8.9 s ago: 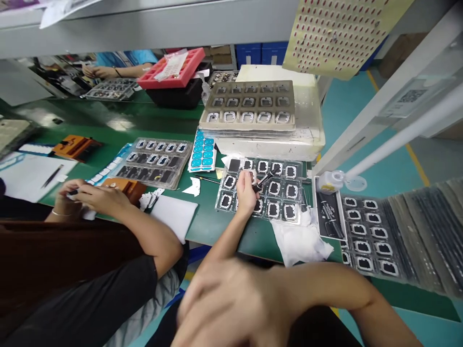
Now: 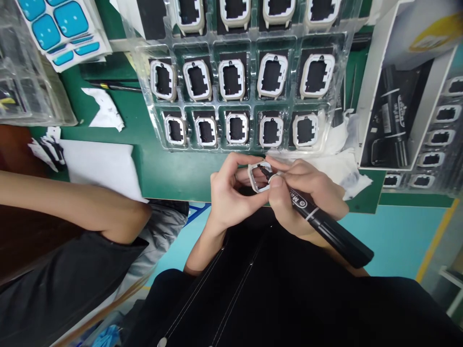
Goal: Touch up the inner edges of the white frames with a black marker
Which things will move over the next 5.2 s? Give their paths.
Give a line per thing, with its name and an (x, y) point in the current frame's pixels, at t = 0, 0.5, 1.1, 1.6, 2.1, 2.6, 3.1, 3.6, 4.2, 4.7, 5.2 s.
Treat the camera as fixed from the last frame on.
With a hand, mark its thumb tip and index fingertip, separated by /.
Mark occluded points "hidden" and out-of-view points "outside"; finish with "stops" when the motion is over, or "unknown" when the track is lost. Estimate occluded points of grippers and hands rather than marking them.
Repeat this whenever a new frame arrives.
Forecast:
black marker: (320, 221) (337, 213) (342, 219) (316, 224) (307, 229) (341, 249) (300, 238) (293, 220) (320, 222) (334, 238) (332, 249)
white watch frame: (260, 176) (261, 176) (260, 174) (259, 176) (257, 181) (219, 159) outside (149, 3) (152, 16) stops
white watch frame: (189, 13) (189, 13) (189, 13) (189, 13) (189, 13) (189, 13) (189, 13) (189, 13) (254, 175) (262, 184) (258, 183)
left hand: (282, 192)/(260, 165) (291, 197)/(261, 167) (288, 200)/(261, 163) (276, 186)/(257, 160) (276, 188)/(257, 160) (244, 158)/(220, 119) (169, 21)/outside (210, 17)/(192, 9) (253, 171)/(256, 177) (272, 199)/(272, 177) (268, 191)/(264, 175)
right hand: (271, 176)/(274, 188) (279, 177)/(290, 188) (289, 179)/(302, 185) (271, 186)/(275, 193) (270, 189)/(275, 196) (300, 198)/(326, 205) (277, 201)/(279, 218) (271, 192)/(274, 197) (291, 193)/(293, 191) (297, 197)/(303, 194) (303, 212)/(311, 198)

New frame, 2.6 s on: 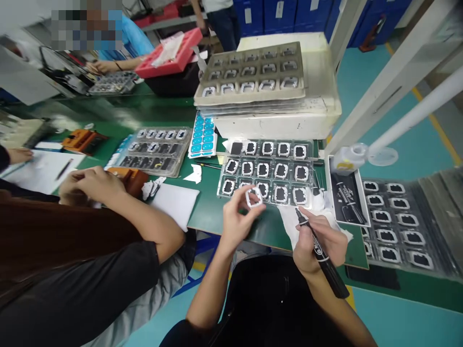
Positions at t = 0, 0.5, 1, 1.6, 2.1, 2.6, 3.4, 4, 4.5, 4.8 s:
black marker: (323, 258) (297, 251) (294, 250) (313, 251) (319, 253) (314, 251) (326, 260) (316, 253) stops
white watch frame: (254, 198) (236, 145) (236, 147) stops
white watch frame: (250, 147) (250, 147) (250, 147) (268, 217) (273, 222) (270, 223) (278, 222) stops
left hand: (265, 202)/(254, 184) (238, 150)/(235, 140) (254, 150)/(247, 147) (267, 216)/(268, 220) (279, 238)/(279, 219) (277, 232)/(274, 217) (286, 233)/(281, 215) (284, 230)/(281, 214) stops
right hand: (296, 226)/(307, 224) (282, 226)/(283, 227) (279, 225)/(280, 227) (291, 227)/(292, 226) (294, 226)/(297, 225) (296, 230)/(300, 223) (295, 232)/(305, 223) (285, 227)/(287, 225) stops

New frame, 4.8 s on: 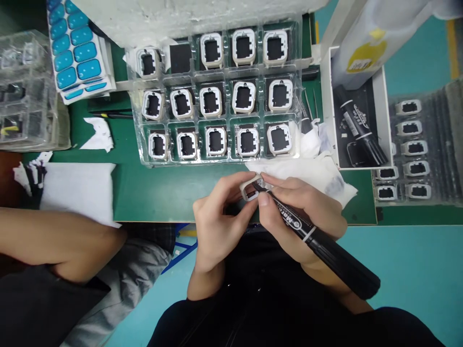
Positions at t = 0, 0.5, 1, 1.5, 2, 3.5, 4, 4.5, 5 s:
black marker: (317, 240) (310, 244) (310, 242) (312, 241) (318, 241) (322, 242) (327, 253) (329, 254) (334, 252)
left hand: (260, 195)/(255, 177) (255, 196)/(256, 177) (256, 197)/(256, 177) (258, 197)/(257, 178) (261, 198)/(255, 176) (266, 203)/(255, 173) (264, 205)/(255, 164) (266, 210)/(256, 163) (270, 217)/(259, 171)
right hand: (259, 197)/(260, 196) (258, 194)/(259, 200) (258, 192)/(259, 197) (259, 193)/(260, 195) (261, 196)/(260, 198) (265, 197)/(267, 201) (264, 207)/(266, 208) (265, 211)/(272, 213) (266, 214)/(282, 207)

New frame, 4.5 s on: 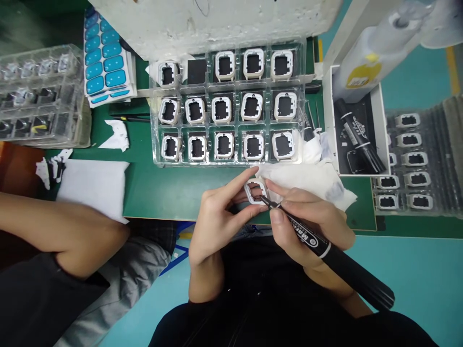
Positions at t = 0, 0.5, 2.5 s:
right hand: (268, 211)/(276, 212) (269, 215)/(285, 206) (277, 208)/(288, 209)

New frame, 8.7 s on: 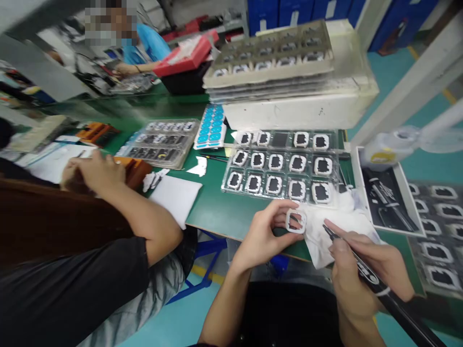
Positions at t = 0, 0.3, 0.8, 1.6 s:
black marker: (382, 291) (373, 289) (363, 274) (365, 274)
left hand: (307, 240)/(299, 209) (307, 240)/(301, 217) stops
right hand: (333, 240)/(329, 238) (321, 242)/(331, 247) (311, 234)/(318, 233) (309, 234)/(317, 233)

